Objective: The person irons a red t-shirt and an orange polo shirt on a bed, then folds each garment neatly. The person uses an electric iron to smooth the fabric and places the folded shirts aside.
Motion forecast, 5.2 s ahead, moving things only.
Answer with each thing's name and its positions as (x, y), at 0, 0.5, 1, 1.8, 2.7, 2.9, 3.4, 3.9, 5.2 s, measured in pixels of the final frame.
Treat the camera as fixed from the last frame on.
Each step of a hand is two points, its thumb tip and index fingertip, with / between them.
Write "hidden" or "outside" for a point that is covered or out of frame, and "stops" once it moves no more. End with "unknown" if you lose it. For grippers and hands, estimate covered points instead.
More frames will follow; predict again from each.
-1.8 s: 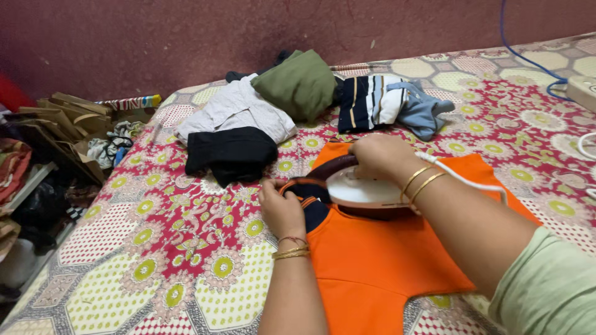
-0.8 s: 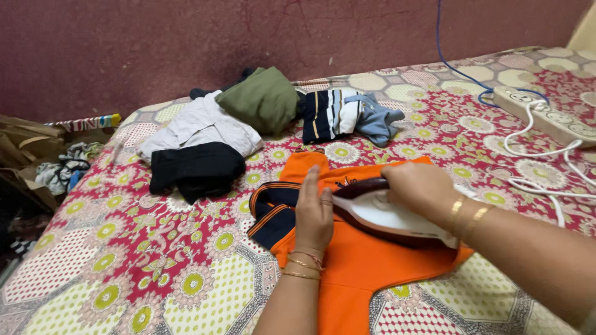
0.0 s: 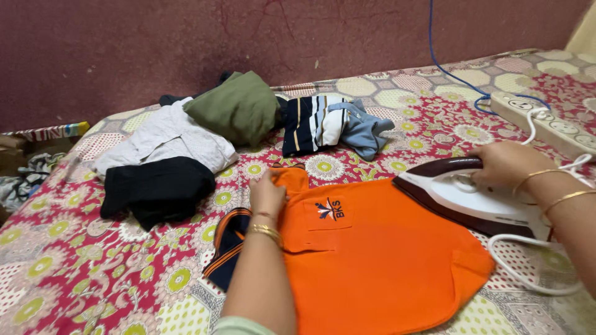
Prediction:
orange polo shirt: (363, 251) (361, 254) (363, 253) (350, 259) (366, 252) (372, 253) (366, 270) (351, 278) (369, 257)
white and maroon electric iron: (470, 197) (387, 191) (354, 189) (360, 206) (471, 200) (457, 195) (435, 239) (417, 271) (503, 212)
left hand: (279, 187)/(279, 170) (267, 167)/(268, 160) (274, 174)/(273, 175) (233, 183)/(238, 174) (346, 209)/(320, 185) (351, 208)/(320, 182) outside outside/(267, 310) (278, 263)/(271, 264)
right hand: (473, 177)/(468, 167) (376, 178)/(375, 165) (341, 173)/(343, 161) (349, 191)/(346, 177) (473, 173)/(480, 169) (461, 182)/(462, 174) (465, 251)/(456, 234) (457, 314)/(451, 286) (297, 251)/(299, 237)

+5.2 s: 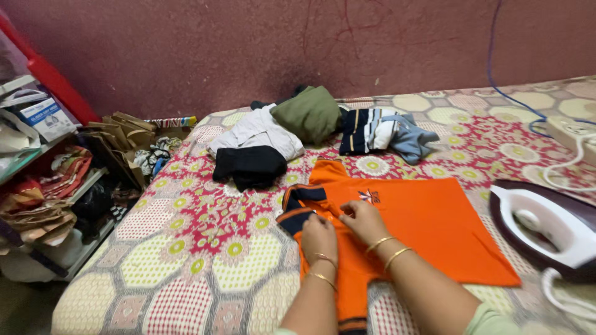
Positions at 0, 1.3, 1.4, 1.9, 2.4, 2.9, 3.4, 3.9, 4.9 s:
orange polo shirt: (396, 228) (397, 231) (396, 232) (396, 231) (397, 232) (397, 231) (392, 230) (390, 229) (381, 224)
left hand: (327, 220)/(321, 221) (334, 215)/(324, 220) (329, 215)/(323, 221) (330, 217)/(319, 211) (328, 218)/(320, 211) (326, 213)/(319, 210) (294, 221)/(283, 213) (292, 198)/(293, 193) (268, 192)/(271, 187)
right hand: (341, 217)/(343, 208) (335, 221)/(338, 217) (335, 221)/(338, 217) (335, 215)/(336, 214) (336, 218)/(335, 217) (341, 211)/(339, 204) (317, 216)/(312, 202) (319, 208)/(321, 195) (320, 196)/(318, 181)

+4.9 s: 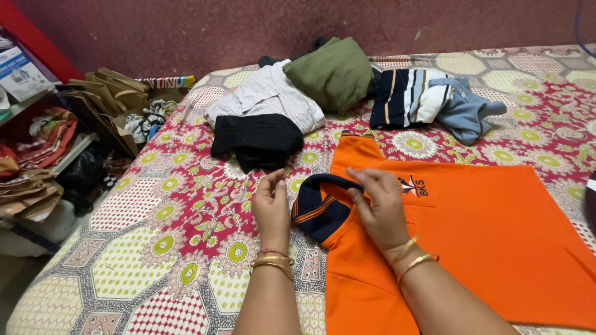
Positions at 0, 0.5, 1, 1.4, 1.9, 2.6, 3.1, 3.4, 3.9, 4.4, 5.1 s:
orange polo shirt: (440, 237) (440, 237) (441, 241) (439, 233) (445, 241) (455, 241) (455, 239) (455, 239) (451, 237) (444, 237) (450, 249)
left hand: (282, 181)/(286, 174) (316, 194)/(301, 195) (319, 192)/(307, 201) (315, 194)/(313, 188) (321, 195)/(336, 182) (316, 193)/(316, 191) (343, 205)/(349, 197) (338, 204)/(342, 202) (349, 213)/(341, 207) (286, 193)/(290, 200) (331, 301)/(327, 308)
right hand: (352, 192)/(351, 172) (339, 225)/(332, 207) (339, 222)/(342, 212) (363, 235)/(366, 216) (376, 226)/(381, 218) (399, 219)/(398, 215) (390, 214)/(394, 205) (392, 211)/(397, 191) (383, 210)/(383, 204) (362, 220)/(358, 202) outside/(479, 298)

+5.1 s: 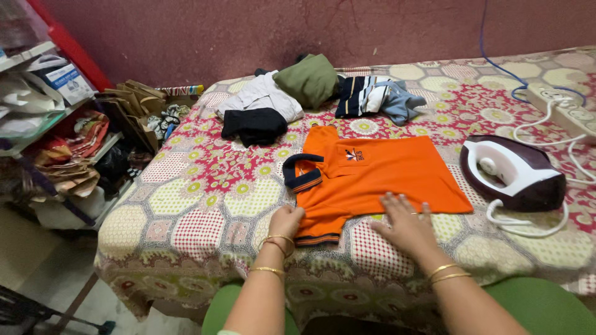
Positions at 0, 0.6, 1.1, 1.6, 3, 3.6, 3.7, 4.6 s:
orange polo shirt: (372, 175) (374, 180) (382, 173) (379, 170) (363, 158) (354, 154) (356, 159) (366, 174)
left hand: (302, 211)/(300, 219) (314, 208)/(308, 209) (280, 168)/(297, 168) (267, 95)/(287, 97) (343, 173)/(333, 154) (307, 206)/(303, 189) (304, 210)/(302, 196) (356, 226)/(344, 200)
right hand: (373, 226)/(385, 197) (448, 206)/(446, 203) (496, 171)/(497, 160) (486, 92)/(482, 82) (380, 165)/(387, 152) (424, 190)/(425, 184) (440, 191)/(435, 188) (477, 184)/(489, 172)

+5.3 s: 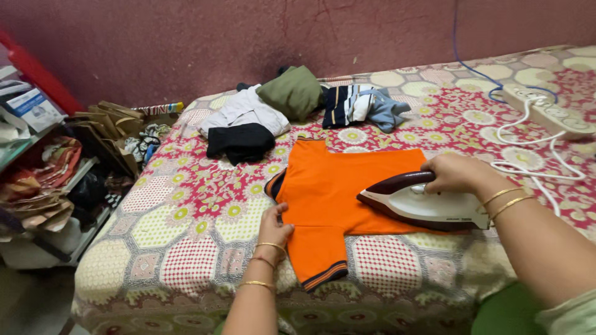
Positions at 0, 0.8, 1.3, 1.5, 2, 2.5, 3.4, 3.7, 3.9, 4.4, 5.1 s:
orange polo shirt: (352, 191) (362, 184) (354, 191) (354, 190) (351, 190) (351, 190) (351, 190) (353, 190) (358, 183) (349, 175) (323, 170)
white and maroon electric iron: (424, 202) (308, 208) (477, 218) (478, 219) (337, 213) (335, 260) (342, 264) (419, 205) (460, 193) (358, 183) (315, 157)
left hand: (290, 225)/(285, 205) (224, 216)/(234, 211) (284, 221)/(284, 211) (282, 219)/(282, 210) (252, 210)/(259, 199) (238, 208)/(249, 198) (242, 208)/(248, 202) (330, 206)/(325, 188) (313, 204)/(302, 181) (300, 191)/(276, 173) (306, 197)/(283, 180)
right hand: (425, 192)/(428, 185) (307, 196)/(315, 188) (492, 198)/(497, 193) (476, 206)/(484, 199) (342, 204)/(343, 195) (333, 247)/(338, 234) (341, 243)/(346, 232) (427, 183)/(429, 180) (474, 178)/(480, 171) (361, 177)/(368, 168) (327, 139)/(328, 140)

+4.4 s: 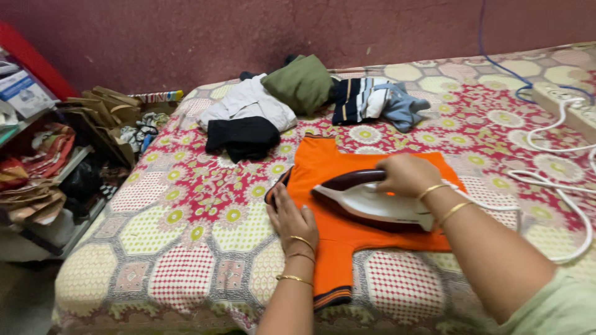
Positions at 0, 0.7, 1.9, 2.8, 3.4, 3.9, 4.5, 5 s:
orange polo shirt: (368, 200) (335, 190) (377, 185) (328, 170) (336, 186) (322, 170) (335, 177) (334, 175)
white and maroon electric iron: (374, 202) (327, 168) (457, 165) (321, 141) (341, 177) (320, 147) (336, 154) (338, 153)
left hand: (305, 205)/(279, 185) (312, 211)/(286, 191) (317, 180)/(303, 170) (310, 178)/(287, 165) (304, 175)/(283, 165) (306, 177)/(289, 164) (306, 181)/(291, 170) (308, 182)/(290, 168)
right hand: (376, 192)/(384, 181) (336, 145)/(337, 145) (459, 151)/(465, 146) (329, 116)/(329, 118) (341, 164)/(343, 155) (327, 125)/(328, 126) (344, 133)/(346, 132) (344, 133)/(346, 133)

